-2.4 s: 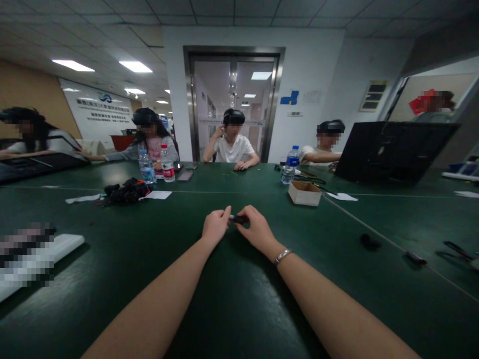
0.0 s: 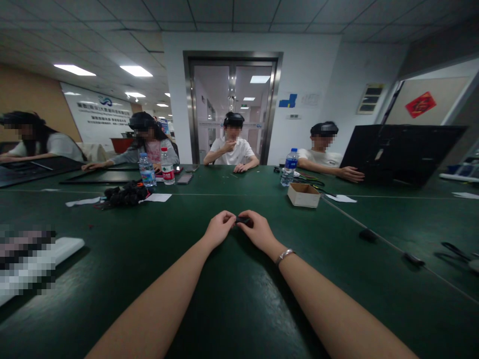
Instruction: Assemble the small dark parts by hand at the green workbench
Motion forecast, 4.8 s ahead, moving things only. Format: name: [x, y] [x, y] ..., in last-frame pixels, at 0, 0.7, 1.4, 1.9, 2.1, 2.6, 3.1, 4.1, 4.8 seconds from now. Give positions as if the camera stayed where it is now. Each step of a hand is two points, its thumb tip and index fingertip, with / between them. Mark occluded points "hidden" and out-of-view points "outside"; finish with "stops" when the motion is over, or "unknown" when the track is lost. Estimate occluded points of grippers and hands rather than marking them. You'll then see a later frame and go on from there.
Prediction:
black USB flash drive: [243, 219] [243, 220] [243, 219] [244, 220] [244, 219] [243, 219] [242, 220] [259, 223] [256, 226]
left hand: [235, 217]/[236, 219] [235, 216]/[235, 218] [233, 217]/[234, 216] [234, 218]/[235, 216] [234, 218]/[236, 216] [234, 217]/[236, 217] [233, 218]/[235, 217] [230, 222]/[233, 219] [229, 225]/[233, 222]
right hand: [240, 224]/[238, 219] [240, 223]/[238, 218] [239, 224]/[238, 218] [240, 224]/[238, 218] [241, 223]/[239, 218] [242, 224]/[239, 218] [242, 224]/[239, 217] [257, 229]/[256, 224] [256, 231]/[254, 225]

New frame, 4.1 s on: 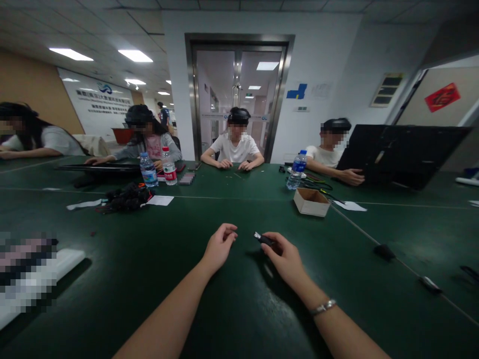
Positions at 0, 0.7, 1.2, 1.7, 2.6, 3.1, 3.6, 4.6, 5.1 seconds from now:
black USB flash drive: [264, 239] [261, 242] [255, 244] [255, 244] [245, 254] [246, 254] [246, 253] [246, 261] [246, 265]
left hand: [233, 236]/[236, 232] [232, 240]/[236, 236] [232, 237]/[234, 233] [233, 237]/[237, 233] [235, 249]/[236, 247] [236, 249]/[238, 250] [234, 248]/[233, 257] outside unknown
right hand: [262, 246]/[260, 239] [261, 249]/[259, 241] [256, 250]/[253, 241] [253, 249]/[250, 241] [243, 260]/[239, 251] stops

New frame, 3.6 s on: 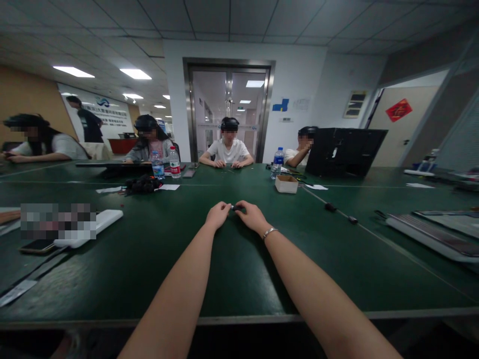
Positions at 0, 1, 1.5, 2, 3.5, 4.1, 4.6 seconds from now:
left hand: [230, 204]/[229, 211] [255, 201]/[261, 189] unknown

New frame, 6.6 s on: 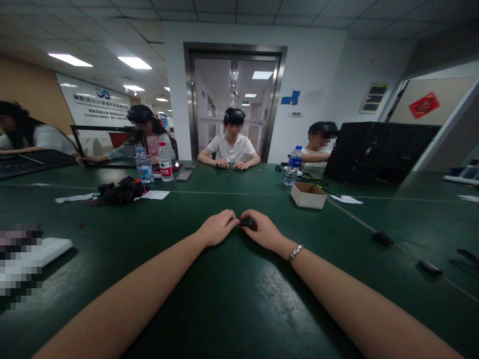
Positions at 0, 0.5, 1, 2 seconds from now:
black USB flash drive: [246, 222] [245, 223] [245, 222] [260, 229]
left hand: [239, 220]/[235, 224] [238, 221]/[235, 221] [236, 217]/[232, 228] [188, 225]/[185, 227]
right hand: [246, 228]/[241, 221] [245, 228]/[241, 220] [245, 229]/[240, 221] [254, 238]/[250, 222]

